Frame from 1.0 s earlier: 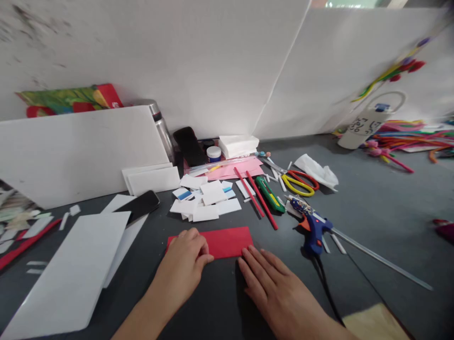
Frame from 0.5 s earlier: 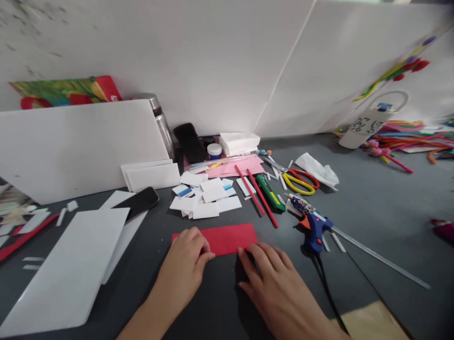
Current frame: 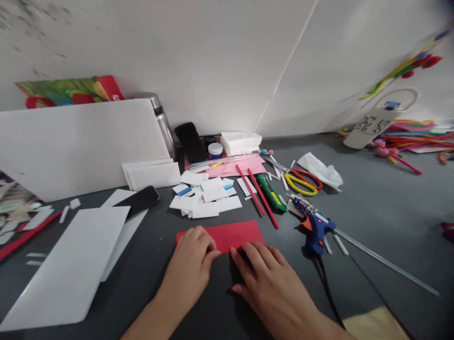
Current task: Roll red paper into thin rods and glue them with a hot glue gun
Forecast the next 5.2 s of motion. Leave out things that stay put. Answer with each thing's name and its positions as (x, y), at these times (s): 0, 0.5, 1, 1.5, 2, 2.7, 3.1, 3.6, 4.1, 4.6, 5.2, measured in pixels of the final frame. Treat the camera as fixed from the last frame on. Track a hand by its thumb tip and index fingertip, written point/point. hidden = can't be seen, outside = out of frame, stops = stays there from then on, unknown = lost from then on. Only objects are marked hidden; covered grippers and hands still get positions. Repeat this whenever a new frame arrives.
left hand: (215, 249)/(214, 255) (185, 252)/(180, 263) (206, 263)/(216, 263) (208, 261)/(216, 255) (206, 256)/(214, 256) (205, 256)/(212, 253) (206, 253)/(213, 252) (203, 253)/(210, 255) (199, 252)/(209, 257) (205, 248)/(211, 257) (205, 251)/(211, 261)
right hand: (232, 284)/(232, 252) (229, 285)/(232, 250) (237, 272)/(234, 267) (235, 262)/(234, 262) (235, 258)/(234, 259) (231, 252)/(231, 253) (232, 250)/(231, 250) (232, 252)/(231, 251) (233, 253)/(229, 250) (234, 254)/(228, 251) (233, 255)/(228, 255)

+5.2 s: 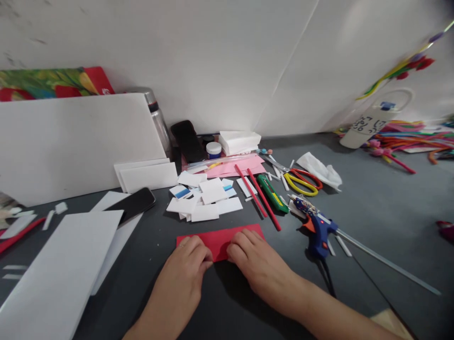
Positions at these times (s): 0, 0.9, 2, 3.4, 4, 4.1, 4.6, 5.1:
left hand: (205, 257)/(211, 268) (203, 256)/(206, 266) (190, 264)/(197, 273) (185, 263)/(188, 277) (184, 272)/(195, 282) (186, 278)/(196, 285) (194, 271)/(200, 278) (193, 259)/(198, 274)
right hand: (234, 260)/(229, 260) (236, 252)/(232, 259) (227, 253)/(233, 258) stops

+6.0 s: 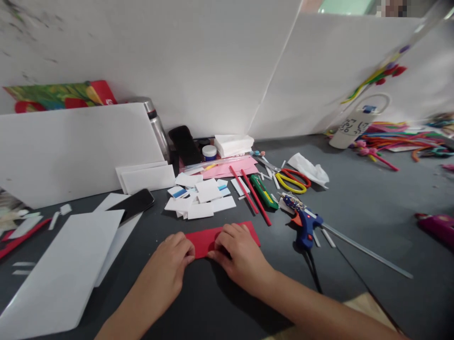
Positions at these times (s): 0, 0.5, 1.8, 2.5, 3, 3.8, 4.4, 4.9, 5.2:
left hand: (189, 252)/(192, 264) (191, 251)/(191, 264) (178, 254)/(178, 262) (174, 256)/(175, 262) (172, 257)/(184, 265) (188, 279)/(201, 257) (193, 279)/(203, 255) (193, 281)/(207, 254) (192, 280)/(207, 253)
right hand: (209, 252)/(218, 252) (202, 253)/(218, 252) (204, 253)/(219, 251) (203, 252)/(218, 250) (203, 251)/(218, 251) (204, 248)/(218, 251) (206, 247)/(217, 250) (212, 244)/(217, 248) (214, 244)/(218, 247)

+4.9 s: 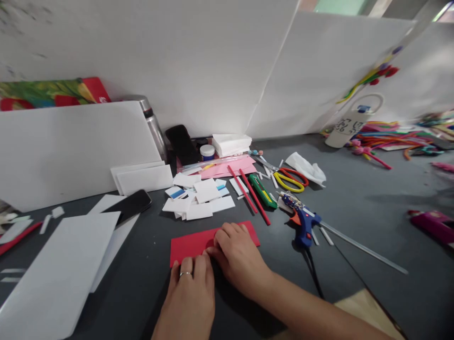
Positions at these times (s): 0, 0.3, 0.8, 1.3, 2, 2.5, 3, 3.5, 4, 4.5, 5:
left hand: (192, 284)/(206, 256) (192, 283)/(206, 255) (196, 285)/(212, 260) (194, 289)/(212, 263) (198, 285)/(215, 262) (204, 286)/(226, 252) (202, 289)/(229, 250) stops
right hand: (212, 245)/(217, 250) (213, 245)/(217, 248) (213, 244)/(218, 247) (243, 250)/(242, 253) (238, 250)/(233, 252) (237, 242)/(237, 248) (239, 241)/(242, 245) (247, 238)/(249, 243) (251, 234)/(250, 238) (255, 235)/(252, 236) (283, 218)/(282, 228)

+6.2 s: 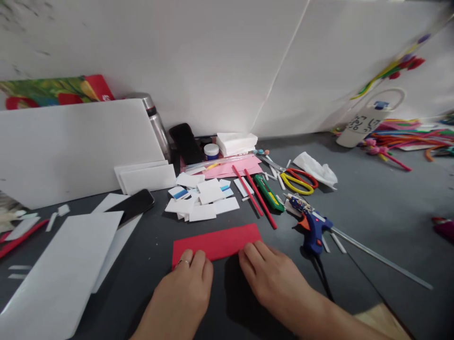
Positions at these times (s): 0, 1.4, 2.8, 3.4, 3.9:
left hand: (188, 271)/(201, 268) (186, 269)/(197, 265) (185, 255)/(187, 263) (178, 259)/(178, 266) (177, 260)/(178, 264)
right hand: (251, 267)/(242, 264) (247, 255)/(240, 259) (241, 245)/(242, 250) stops

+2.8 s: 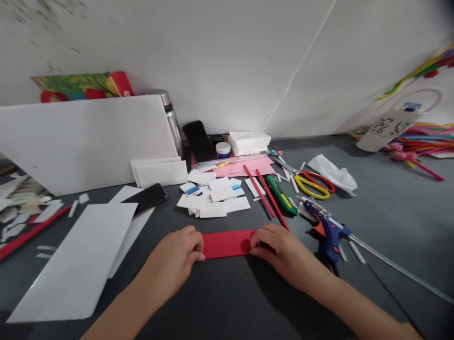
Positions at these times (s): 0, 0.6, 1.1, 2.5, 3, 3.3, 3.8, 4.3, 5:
left hand: (196, 251)/(197, 259) (189, 254)/(189, 261) (188, 255)/(190, 259) (216, 256)/(219, 262) (213, 256)/(219, 263) (218, 251)/(219, 262) (217, 248)/(217, 260) (216, 250)/(216, 260) (202, 250)/(199, 261)
right hand: (252, 246)/(253, 251) (252, 248)/(255, 251) (251, 248)/(254, 250) (257, 251)/(249, 256) (249, 251)/(248, 257) (249, 249)/(249, 255) (249, 250)/(250, 255) (242, 251)/(248, 253) (242, 250)/(247, 254)

